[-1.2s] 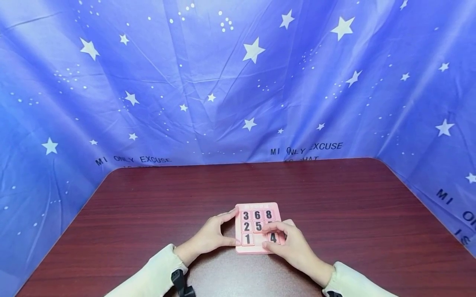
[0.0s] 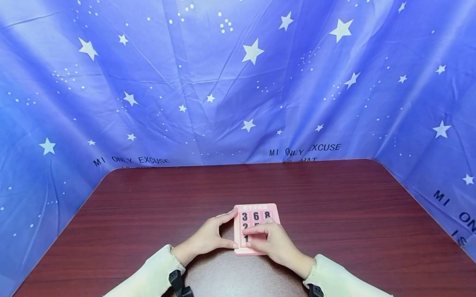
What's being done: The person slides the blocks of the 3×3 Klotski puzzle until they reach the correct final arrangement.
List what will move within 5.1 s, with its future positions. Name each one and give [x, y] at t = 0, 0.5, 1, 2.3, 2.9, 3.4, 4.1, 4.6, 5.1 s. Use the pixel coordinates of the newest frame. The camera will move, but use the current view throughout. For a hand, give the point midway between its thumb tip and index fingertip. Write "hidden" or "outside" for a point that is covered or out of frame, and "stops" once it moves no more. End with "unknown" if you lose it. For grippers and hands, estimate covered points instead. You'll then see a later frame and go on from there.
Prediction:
pink number 1 tile: [246, 241] [247, 241] [247, 241] [248, 240] [250, 241] [256, 240] stops
right hand: [248, 241] [248, 242] [252, 242] [245, 241] [247, 241] [254, 241] [258, 241] [255, 232] [254, 227]

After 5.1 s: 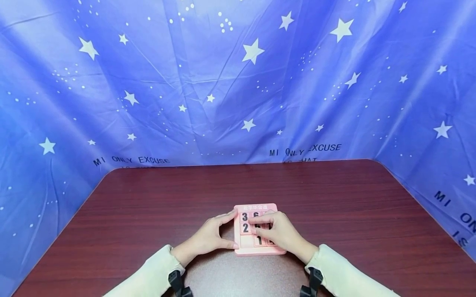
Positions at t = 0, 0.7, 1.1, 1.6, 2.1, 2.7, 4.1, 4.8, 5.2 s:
pink number 2 tile: [245, 229] [245, 228] [246, 228] [246, 229] [246, 233] [246, 241] stops
right hand: [254, 227] [253, 227] [253, 227] [254, 229] [254, 231] [254, 236] [253, 215] [253, 217] [252, 219]

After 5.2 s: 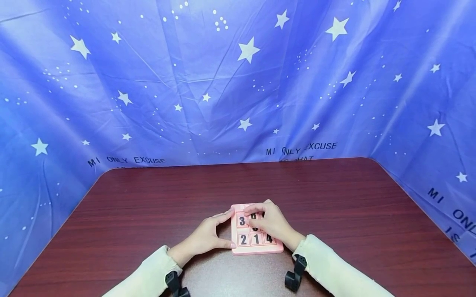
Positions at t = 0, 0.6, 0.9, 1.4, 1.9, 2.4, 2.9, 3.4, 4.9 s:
right hand: [249, 219] [249, 222] [249, 223] [250, 218] [259, 215] [262, 214] [263, 215] [263, 216] [256, 216]

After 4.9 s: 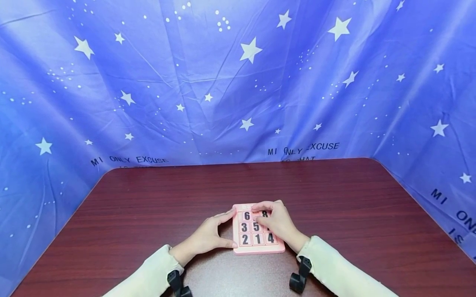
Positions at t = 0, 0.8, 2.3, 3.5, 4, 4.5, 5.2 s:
pink number 8 tile: [265, 214] [265, 214] [262, 216] [254, 216] stops
right hand: [258, 216] [254, 217] [274, 216] [265, 218] [268, 221] [274, 227] [274, 226]

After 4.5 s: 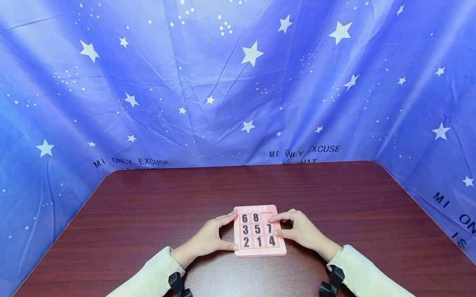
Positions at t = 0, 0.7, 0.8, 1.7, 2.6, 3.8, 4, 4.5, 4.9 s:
pink number 7 tile: [269, 229] [269, 227] [269, 226] [267, 220] stops
right hand: [275, 229] [275, 228] [274, 227] [271, 220] [272, 217] [275, 238] [276, 241] [276, 239] [274, 234]

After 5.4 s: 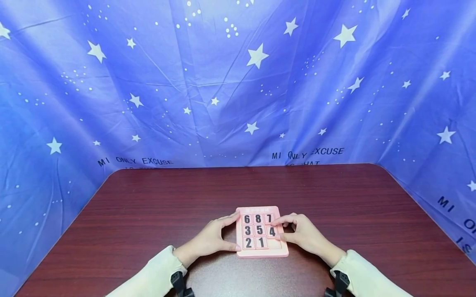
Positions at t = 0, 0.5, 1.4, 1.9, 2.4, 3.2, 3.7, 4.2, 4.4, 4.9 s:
right hand: [276, 233] [277, 231] [269, 244] [262, 244] [263, 244] [264, 243] [261, 244] [262, 244] [263, 244] [269, 244]

